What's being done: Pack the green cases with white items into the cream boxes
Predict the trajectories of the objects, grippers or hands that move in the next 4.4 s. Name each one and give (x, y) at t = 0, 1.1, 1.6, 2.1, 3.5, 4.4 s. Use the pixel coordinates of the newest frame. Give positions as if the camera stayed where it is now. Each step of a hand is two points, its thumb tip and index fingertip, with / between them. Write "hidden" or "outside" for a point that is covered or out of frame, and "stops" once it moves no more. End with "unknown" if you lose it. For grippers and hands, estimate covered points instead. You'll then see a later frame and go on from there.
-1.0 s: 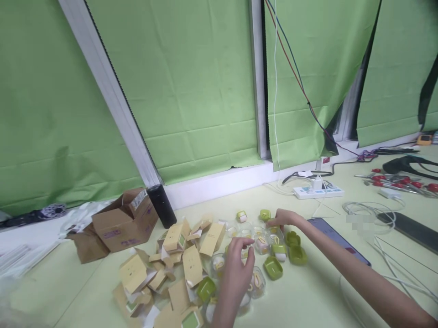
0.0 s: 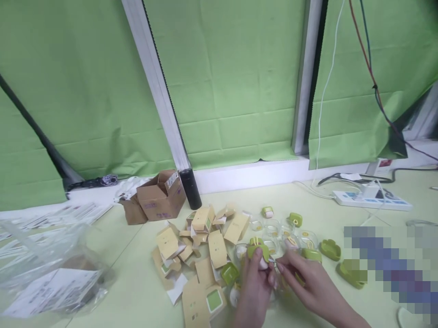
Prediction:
small red-handled screwdriver: (275, 262) (327, 292) hidden hidden hidden (319, 247)
green plastic case: (257, 252) (301, 283) (346, 287) (348, 230) (340, 228) (331, 234)
white rounded item: (264, 263) (301, 298) (344, 297) (312, 228) hidden hidden
left hand: (257, 247)/(266, 256) (315, 310)/(289, 253) (351, 314)/(335, 259) (321, 231)/(311, 221) (307, 224)/(305, 225) (298, 230)/(299, 226)
right hand: (280, 268)/(281, 276) (333, 318)/(291, 280) (370, 319)/(339, 274) (350, 235)/(344, 225) (337, 235)/(331, 220) (318, 256)/(321, 254)

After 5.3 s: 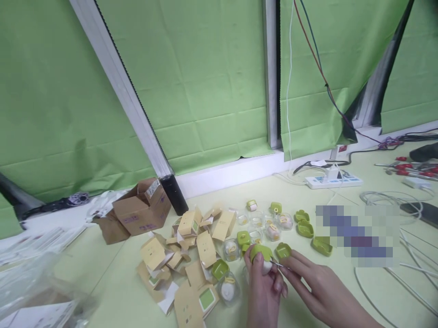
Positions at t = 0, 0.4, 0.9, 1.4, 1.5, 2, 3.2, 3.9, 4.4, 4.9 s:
small red-handled screwdriver: (279, 265) (286, 268) (290, 267) (277, 210) (277, 210) (272, 228) (275, 234) (279, 233) (283, 232) (259, 241)
green plastic case: (261, 253) (267, 260) (265, 260) (265, 207) (265, 207) (253, 227) (262, 233) (309, 256) stops
green plastic case: (244, 238) (244, 238) (244, 238) hidden hidden hidden hidden hidden (245, 219) (240, 236)
white rounded item: (266, 266) (275, 274) (270, 275) (257, 226) (256, 226) hidden hidden (272, 232) stops
left hand: (258, 252)/(260, 249) (267, 258)/(269, 260) (277, 271)/(255, 248) (263, 233)/(256, 220) (259, 234)/(256, 223) (254, 228)/(256, 228) (260, 234)/(259, 237) (254, 246)/(247, 237) (240, 214)/(242, 216) (233, 229)/(243, 234)
right hand: (286, 272)/(281, 279) (295, 276)/(274, 260) (296, 273)/(279, 251) (262, 212)/(262, 212) (263, 212)/(262, 209) (260, 234)/(254, 221) (264, 239)/(259, 222) (316, 266)/(306, 252) (283, 234)/(282, 237) (259, 240)/(258, 245)

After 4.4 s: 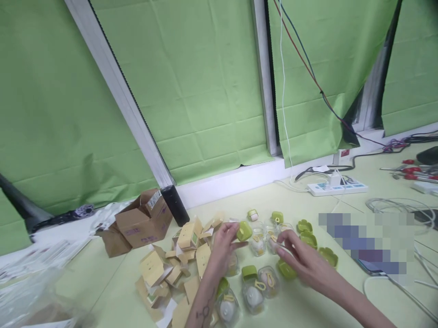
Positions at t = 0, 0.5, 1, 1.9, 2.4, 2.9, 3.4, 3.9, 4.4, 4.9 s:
small red-handled screwdriver: (282, 246) (258, 255) (257, 262) (258, 263) hidden hidden hidden (288, 207) (267, 216) (270, 220)
green plastic case: (244, 231) (239, 250) (244, 260) (244, 256) (245, 255) (242, 258) (259, 257) (286, 212) (257, 223) (256, 231)
white rounded item: hidden (242, 257) (247, 272) (247, 268) (249, 267) (249, 268) (255, 244) (259, 226) (258, 232) (258, 238)
left hand: (238, 226)/(241, 228) (231, 243)/(241, 248) (239, 253)/(244, 255) (237, 255)/(242, 254) (240, 256)/(243, 253) (247, 260)/(246, 260) (272, 273)/(245, 238) (269, 224)/(263, 220) (256, 223)/(261, 221) (258, 229)/(262, 229)
right hand: (282, 249)/(281, 251) (258, 255)/(258, 260) (259, 265)/(254, 262) (263, 264)/(250, 254) (263, 266)/(250, 255) (266, 266)/(246, 251) (257, 262)/(258, 253) (285, 209)/(288, 218) (261, 217)/(257, 217) (259, 225)/(265, 229)

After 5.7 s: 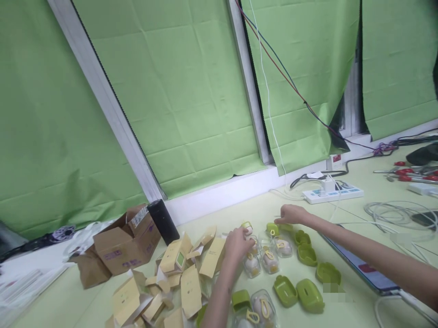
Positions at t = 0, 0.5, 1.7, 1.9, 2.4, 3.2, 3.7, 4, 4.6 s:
green plastic case: (246, 227) (240, 222) (250, 284) (246, 287) (243, 288) (246, 289) (247, 293) (265, 297) (278, 253)
white rounded item: (248, 230) hidden (252, 299) (253, 300) (250, 300) (257, 305) (257, 307) (262, 300) (274, 286)
left hand: (251, 242)/(251, 236) (234, 238)/(227, 235) (240, 279)/(256, 294) (242, 282)/(251, 288) (238, 280)/(252, 293) (255, 290)/(260, 298) (265, 305)/(237, 269) outside/(250, 273) (277, 287)/(258, 258)
right hand: (276, 215)/(276, 211) (238, 228)/(241, 224) (268, 295)/(262, 296) (265, 294)/(263, 303) (266, 299)/(262, 307) (280, 297)/(253, 283) (272, 292)/(260, 270) (264, 317)/(266, 307) (278, 250)/(279, 268)

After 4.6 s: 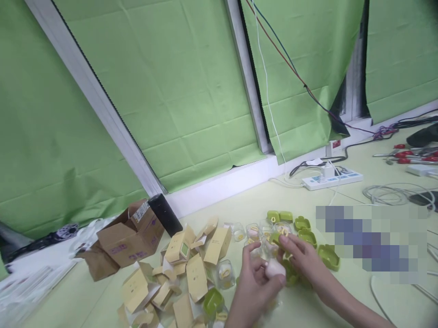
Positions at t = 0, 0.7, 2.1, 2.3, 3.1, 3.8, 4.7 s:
green plastic case: (279, 240) (275, 246) (263, 279) (267, 272) (300, 218) (312, 222) (312, 222)
green plastic case: (273, 217) (273, 217) (273, 217) (273, 217) (273, 217) (251, 256) (243, 272)
white rounded item: (275, 270) (241, 243) (238, 249) stops
white rounded item: hidden hidden hidden hidden hidden (256, 267) (251, 287)
left hand: (278, 271)/(259, 245) (243, 244)/(244, 231) (268, 277)/(264, 279) (255, 255)/(252, 257) (233, 244)/(238, 236) (249, 259)/(246, 242) (248, 274)/(254, 279)
right hand: (278, 237)/(280, 253) (274, 246)/(269, 241) (268, 279)/(265, 268) (268, 272)/(267, 259) (284, 209)/(282, 205) (254, 240)/(258, 254) (275, 277)/(250, 268)

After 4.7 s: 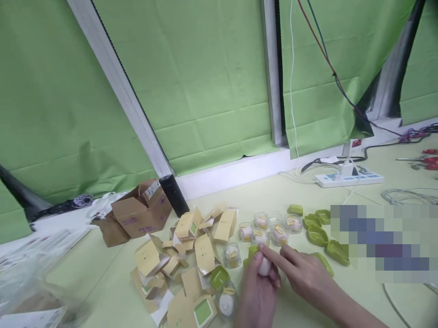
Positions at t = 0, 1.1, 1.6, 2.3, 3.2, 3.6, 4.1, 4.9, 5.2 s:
small red-handled screwdriver: hidden hidden hidden (320, 230) (296, 256) (294, 261) (297, 262) (308, 226) (311, 216)
green plastic case: (254, 252) (251, 256) (280, 243) (296, 217) (271, 259) (269, 260) (270, 261) (309, 238) (300, 257)
white rounded item: (264, 266) (260, 265) hidden hidden (261, 222) stops
left hand: (261, 254)/(265, 260) (265, 266)/(261, 264) (294, 260)/(266, 225) (289, 221)/(291, 222) (275, 260)/(275, 256) (274, 260)/(275, 255) (276, 261)/(276, 255) (277, 202)/(273, 198) (275, 212)/(271, 204)
right hand: (287, 260)/(261, 249) (287, 266)/(257, 252) (279, 247)/(273, 233) (292, 225)/(288, 210) (277, 252)/(286, 264) (277, 256)/(287, 270) (279, 255)/(279, 264) (308, 243)/(298, 229) (304, 218)/(304, 220)

